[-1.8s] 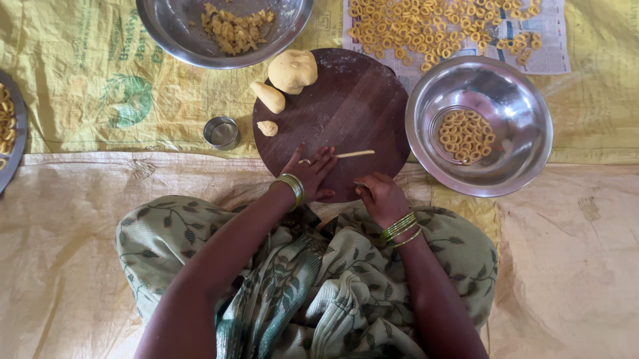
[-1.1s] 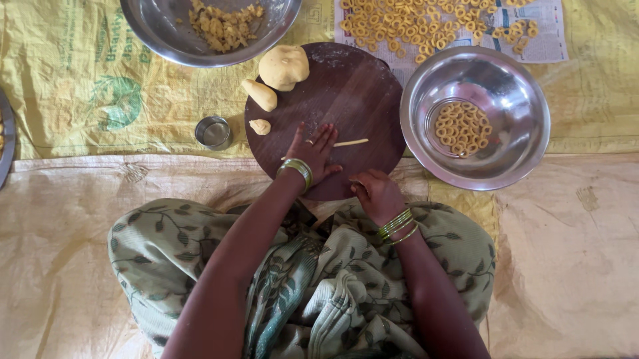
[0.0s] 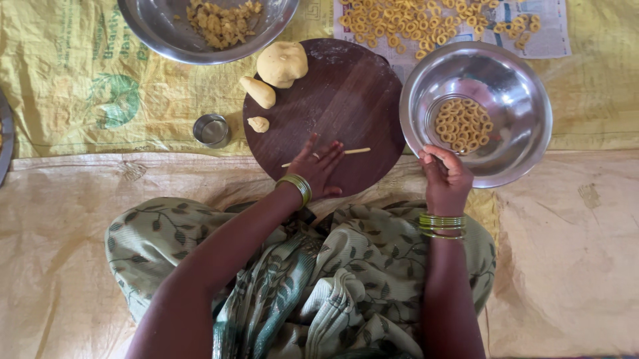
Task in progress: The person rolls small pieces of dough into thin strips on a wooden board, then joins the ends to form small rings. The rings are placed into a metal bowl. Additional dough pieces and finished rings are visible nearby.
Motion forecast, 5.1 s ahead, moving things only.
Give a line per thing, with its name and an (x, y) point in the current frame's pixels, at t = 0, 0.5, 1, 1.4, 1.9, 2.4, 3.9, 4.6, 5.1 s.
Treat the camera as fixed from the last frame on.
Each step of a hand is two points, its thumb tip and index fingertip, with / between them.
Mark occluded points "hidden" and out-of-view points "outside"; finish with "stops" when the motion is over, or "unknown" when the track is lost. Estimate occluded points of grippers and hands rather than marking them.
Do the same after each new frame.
thin yellow dough strip: (326, 156) (325, 155) (328, 148) (332, 155) (330, 150) (330, 148) (332, 150) (337, 159) (329, 141)
left hand: (342, 192)/(342, 152) (341, 187)/(341, 149) (345, 170)/(338, 134) (343, 184)/(340, 146) (357, 171)/(353, 133) (362, 161)/(354, 126) (371, 179)/(370, 142) (385, 186)/(384, 149) (369, 121)/(356, 88)
right hand: (425, 156)/(427, 147) (423, 158)/(425, 149) (421, 158)/(422, 149) (420, 158)/(421, 150) (417, 160)/(417, 151) (415, 160)/(416, 152) (412, 159)/(412, 152) (407, 159)/(407, 152) (406, 161)/(406, 154)

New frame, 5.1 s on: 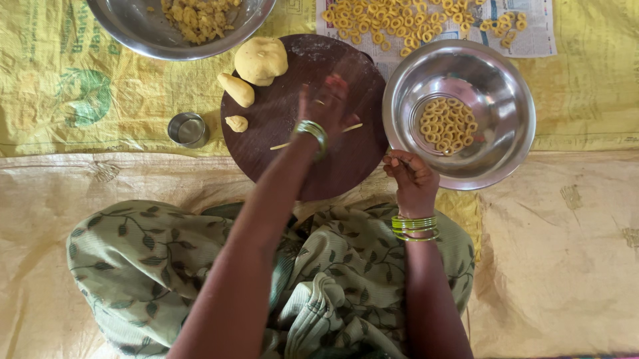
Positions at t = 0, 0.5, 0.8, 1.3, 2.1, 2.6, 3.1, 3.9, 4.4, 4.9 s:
thin yellow dough strip: (316, 138) (316, 140) (315, 139) (314, 145) (315, 144) (315, 140) (317, 141) (319, 144) (307, 154) (307, 154)
left hand: (356, 117)/(343, 83) (274, 176)/(272, 140) (292, 168)/(278, 132) (296, 183)/(276, 146) (311, 171)/(297, 133) (310, 171)/(295, 133) (310, 173)/(297, 136) (308, 178)/(290, 140) (303, 334)/(340, 299) outside/(308, 358)
right hand: (394, 160)/(393, 152) (390, 160)/(389, 152) (388, 164)/(388, 157) (374, 184)/(372, 177) (341, 187)/(335, 172) (341, 187)/(334, 172) (342, 187)/(337, 172) (344, 189)/(338, 177) (343, 194)/(336, 182) (341, 198)/(336, 187)

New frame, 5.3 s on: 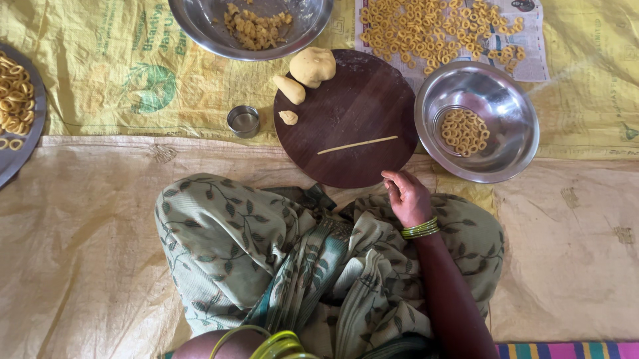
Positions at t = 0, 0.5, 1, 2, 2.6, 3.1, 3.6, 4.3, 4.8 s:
thin yellow dough strip: (357, 145) (357, 145) (357, 145) (357, 145) (338, 153) (330, 164) (337, 168) (342, 165) (333, 163)
left hand: outside/(396, 316) outside/(391, 316) outside/(395, 322) (299, 127)/(309, 127) (302, 139)/(313, 150) (328, 166)/(339, 172) (339, 174)/(350, 180) (353, 172)/(353, 173) (343, 172)/(343, 167)
right hand: (386, 183)/(384, 173) (387, 184)/(384, 173) (387, 185)/(382, 172) (329, 151)/(328, 146) (361, 150)/(364, 143) (353, 174)/(356, 165) (357, 175)/(357, 169) (362, 180)/(359, 175) (361, 180)/(359, 177)

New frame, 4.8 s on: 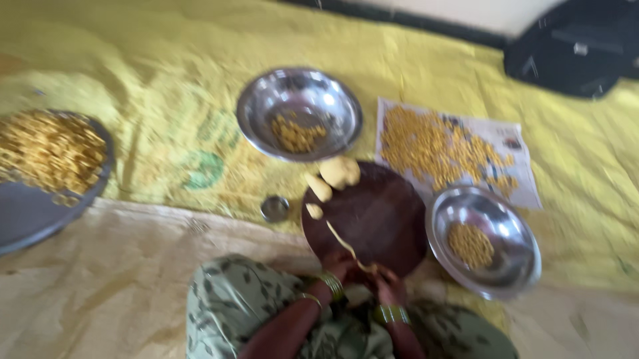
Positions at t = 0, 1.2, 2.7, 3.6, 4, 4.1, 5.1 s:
thin yellow dough strip: (348, 248) (351, 233) (351, 239) (349, 238) stops
left hand: (357, 258)/(357, 253) (359, 250)/(358, 242) (354, 255)/(346, 225) (354, 261)/(355, 230) (352, 252)/(360, 223) (353, 249)/(359, 222) (348, 247)/(347, 215)
right hand: (375, 270)/(373, 265) (369, 254)/(366, 252) (362, 259)/(364, 250) (360, 261)/(364, 249) (363, 260)/(361, 248) (357, 260)/(359, 246) (361, 257)/(358, 251)

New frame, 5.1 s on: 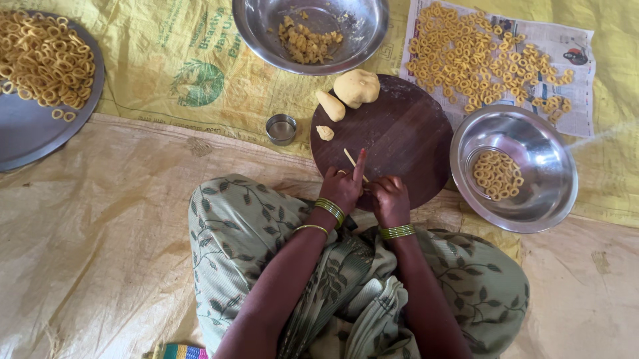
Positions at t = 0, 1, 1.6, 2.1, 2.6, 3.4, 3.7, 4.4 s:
left hand: (358, 183)/(359, 148) (368, 188)/(354, 162) (365, 186)/(351, 162) (366, 190)/(353, 165) (367, 191)/(352, 163) (366, 184)/(362, 166) (368, 180)/(358, 165) (368, 182)/(353, 164)
right hand: (371, 193)/(368, 187) (385, 196)/(381, 184) (381, 194)/(379, 183) (377, 195)/(375, 185) (378, 194)/(378, 185) (388, 190)/(389, 181) (388, 191)/(389, 181) (387, 190)/(384, 184)

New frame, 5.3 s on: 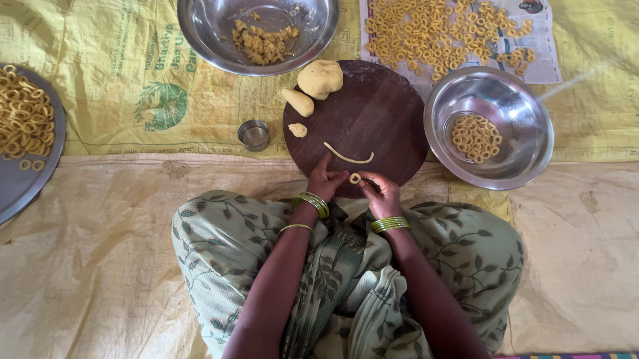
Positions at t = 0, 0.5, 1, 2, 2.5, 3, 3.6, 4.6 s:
thin yellow dough strip: (347, 160) (347, 160) (347, 160) (347, 160) (347, 160) (348, 161) (340, 169) (342, 178)
left hand: (348, 174)/(329, 154) (352, 180)/(335, 152) (351, 179)/(339, 157) (341, 169)/(343, 169) (335, 163)/(336, 162) (339, 168)/(339, 166) (348, 167)/(352, 172) (347, 175)/(349, 181)
right hand: (361, 184)/(359, 175) (358, 184)/(356, 175) (364, 179)/(359, 175) (364, 180)/(363, 173) (391, 177)/(389, 168) (379, 164)/(374, 155) (361, 176)/(355, 167) (362, 177)/(362, 171)

